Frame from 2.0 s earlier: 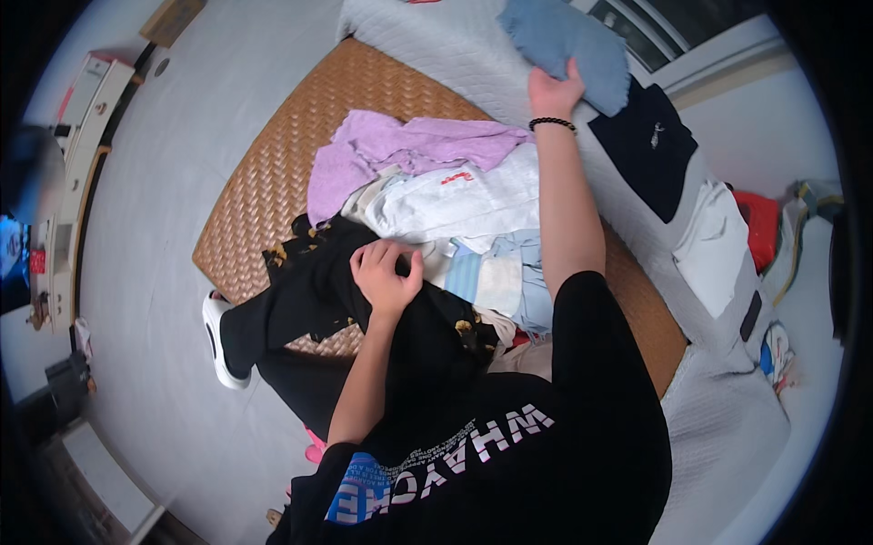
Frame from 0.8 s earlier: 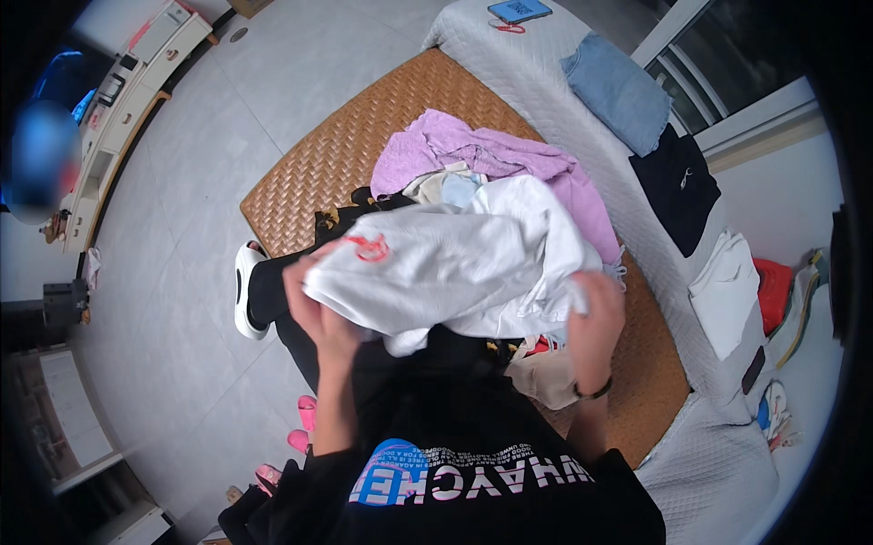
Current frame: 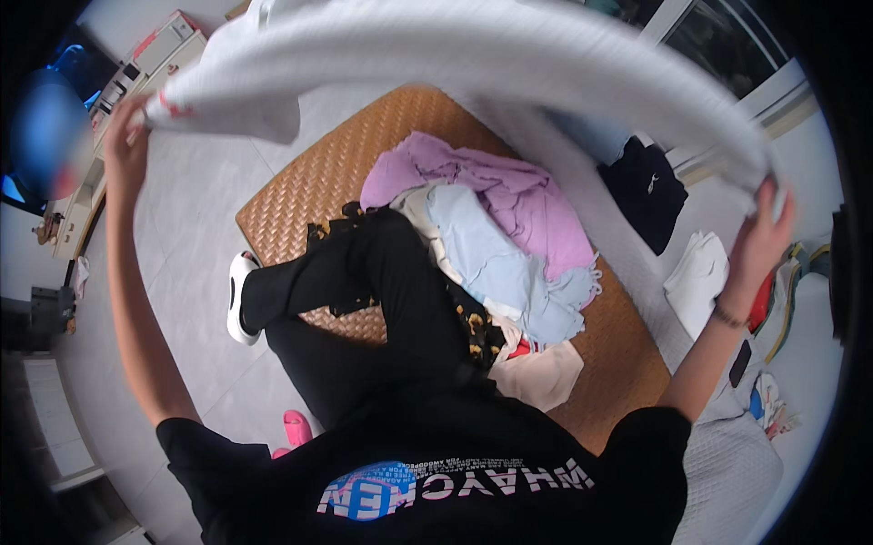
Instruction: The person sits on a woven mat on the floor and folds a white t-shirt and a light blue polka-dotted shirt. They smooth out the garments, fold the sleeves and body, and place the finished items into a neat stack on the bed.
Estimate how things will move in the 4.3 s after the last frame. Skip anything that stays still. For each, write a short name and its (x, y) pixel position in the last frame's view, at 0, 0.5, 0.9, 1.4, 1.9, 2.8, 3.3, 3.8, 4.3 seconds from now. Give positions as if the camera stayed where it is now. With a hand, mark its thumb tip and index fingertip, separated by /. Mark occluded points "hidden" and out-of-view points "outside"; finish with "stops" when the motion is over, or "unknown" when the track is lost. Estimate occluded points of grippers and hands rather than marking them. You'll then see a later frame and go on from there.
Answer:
white polo shirt with red logo: (450, 48) (385, 238) (380, 258) (366, 320) (379, 289) (445, 293) (403, 304) (420, 288) (405, 290)
left hand: (147, 119)/(147, 91) (445, 353)/(436, 326) (367, 343)/(352, 335) (289, 302)/(286, 296) (291, 223)/(289, 222) (354, 193)/(333, 178) (353, 235)/(331, 222) (336, 225)/(332, 216) (335, 213)/(326, 218)
right hand: (759, 180)/(764, 167) (437, 354)/(429, 341) (448, 366)/(430, 351) (408, 266)/(412, 243) (431, 206)/(449, 192) (582, 292)/(603, 232) (463, 319)/(467, 261) (519, 288)/(532, 267) (509, 295)/(494, 262)

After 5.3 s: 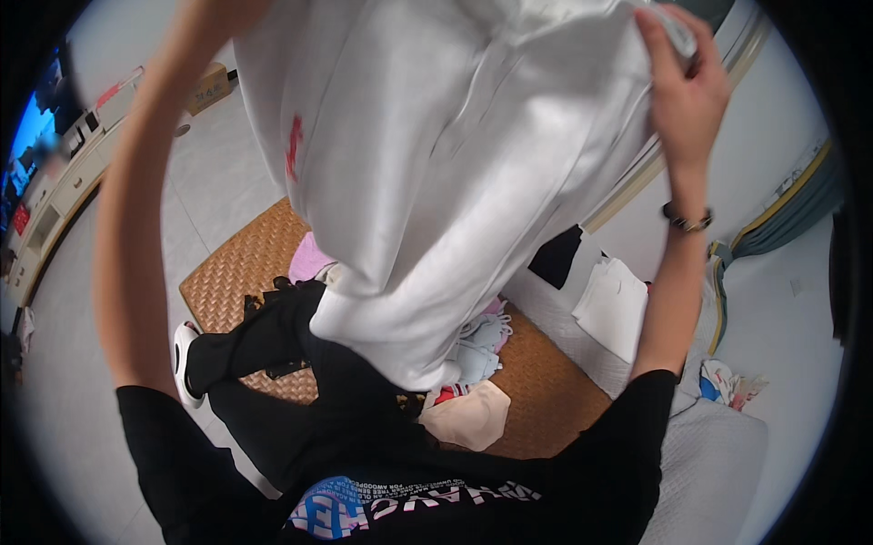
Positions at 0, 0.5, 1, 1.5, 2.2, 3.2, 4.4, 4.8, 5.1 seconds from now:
white polo shirt with red logo: (436, 177) (416, 213) (382, 306) (374, 338) (363, 336) (367, 369) (397, 350) (387, 315) (384, 321)
right hand: (647, 13)/(654, 4) (688, 112)/(676, 77) (477, 144)/(484, 129) (493, 287)/(501, 289) (418, 422)/(423, 414) (504, 442)/(491, 412) (497, 316)/(503, 316) (494, 318)/(508, 319) (493, 313)/(510, 309)

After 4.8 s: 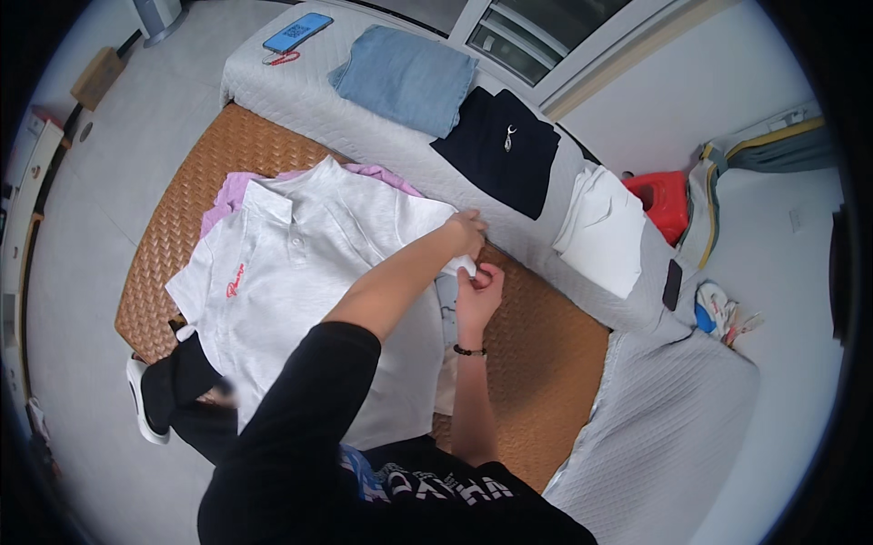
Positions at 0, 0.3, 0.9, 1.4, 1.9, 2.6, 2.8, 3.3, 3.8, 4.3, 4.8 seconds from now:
white polo shirt with red logo: (334, 279) (329, 294) (311, 317) (290, 329) (285, 335) (278, 334) (291, 329) (335, 327) (326, 328) (323, 326) (298, 303)
left hand: (456, 253)/(467, 262) (451, 222)/(455, 225) (185, 274)/(181, 272) (210, 309)/(207, 322) (193, 301)/(181, 294) (209, 309)/(197, 298) (219, 386)/(209, 382) (260, 456)/(257, 455) (248, 486)/(254, 468) (244, 485)/(252, 473) (153, 325)/(159, 318)
right hand: (461, 268)/(480, 265) (459, 265)/(480, 257) (366, 269)/(369, 266) (194, 272)/(193, 263) (176, 279)/(173, 275) (243, 205)/(234, 206) (369, 251)/(377, 245) (428, 420)/(432, 418) (443, 426)/(439, 420) (457, 427)/(454, 419) (493, 250)/(483, 249)

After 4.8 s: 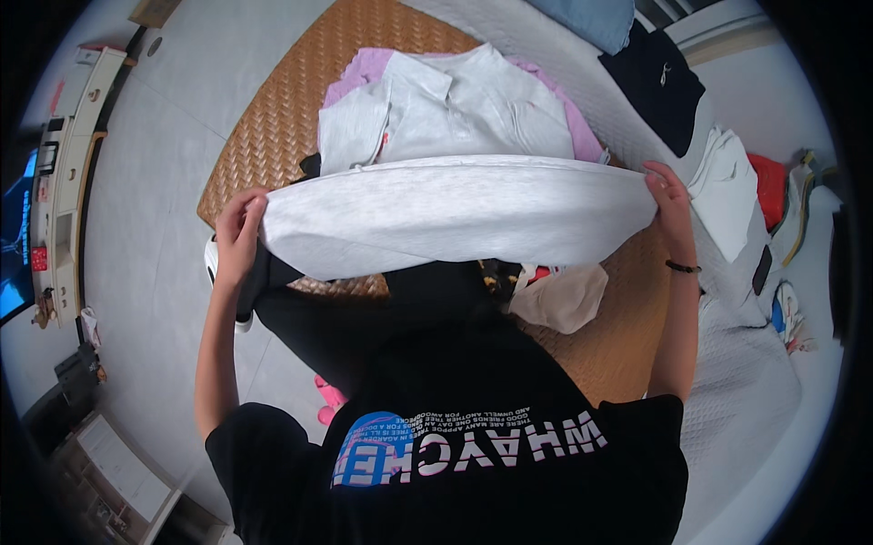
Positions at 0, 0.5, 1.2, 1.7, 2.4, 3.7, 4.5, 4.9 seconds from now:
white polo shirt with red logo: (450, 184) (448, 174) (453, 171) (455, 135) (451, 123) (448, 139) (461, 141) (453, 144)
left hand: (258, 200)/(266, 193) (296, 176)/(292, 161) (296, 164)/(296, 158) (314, 69)/(313, 68) (349, 206)/(349, 170) (434, 229)/(434, 226) (589, 182)/(592, 172) (595, 229)/(605, 216)
right hand: (649, 174)/(638, 171) (603, 160)/(607, 155) (614, 141)/(615, 129) (582, 56)/(584, 51) (591, 178)/(591, 152) (585, 178)/(595, 173) (632, 185)/(591, 187) (582, 157)/(569, 160)

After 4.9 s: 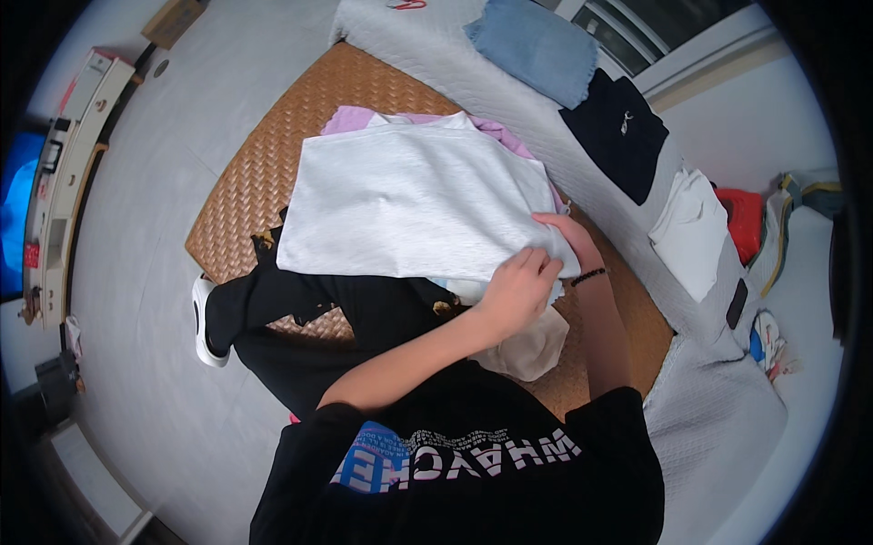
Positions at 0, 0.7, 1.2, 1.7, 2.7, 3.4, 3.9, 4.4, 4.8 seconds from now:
white polo shirt with red logo: (416, 202) (413, 199) (553, 217) (387, 219) (382, 263) (391, 129) (414, 234) (409, 228) (417, 225)
left hand: (545, 282)/(554, 269) (527, 263)/(548, 218) (711, 239)/(747, 185) (293, 151)/(320, 121) (248, 302)/(261, 276) (197, 141)/(224, 104) (277, 316)/(282, 308) (347, 170)/(355, 156) (387, 159)/(383, 154)
right hand: (538, 212)/(527, 215) (543, 194)/(535, 186) (794, 147)/(782, 113) (326, 98)/(340, 87) (521, 292)/(501, 286) (647, 148)/(627, 118) (539, 316)/(531, 312) (497, 188)/(499, 178) (457, 161)/(455, 154)

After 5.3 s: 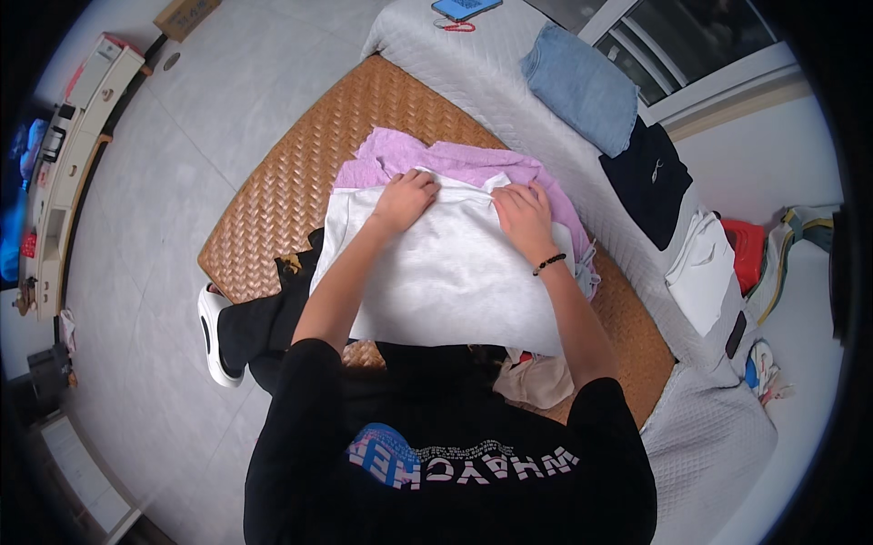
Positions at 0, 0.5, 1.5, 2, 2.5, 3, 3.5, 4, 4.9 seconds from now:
left hand: (435, 198)/(435, 189) (431, 192)/(425, 190) (414, 222)/(417, 211) (408, 205)/(405, 197) (378, 190)/(374, 195) (393, 174)/(386, 162) (385, 202)/(378, 174) (469, 287)/(471, 251) (407, 267)/(400, 235)
right hand: (497, 202)/(495, 194) (502, 197)/(504, 191) (507, 223)/(509, 215) (508, 207)/(505, 198) (515, 213)/(522, 220) (526, 187)/(528, 180) (537, 205)/(539, 187) (537, 205)/(541, 202) (576, 253)/(580, 243)

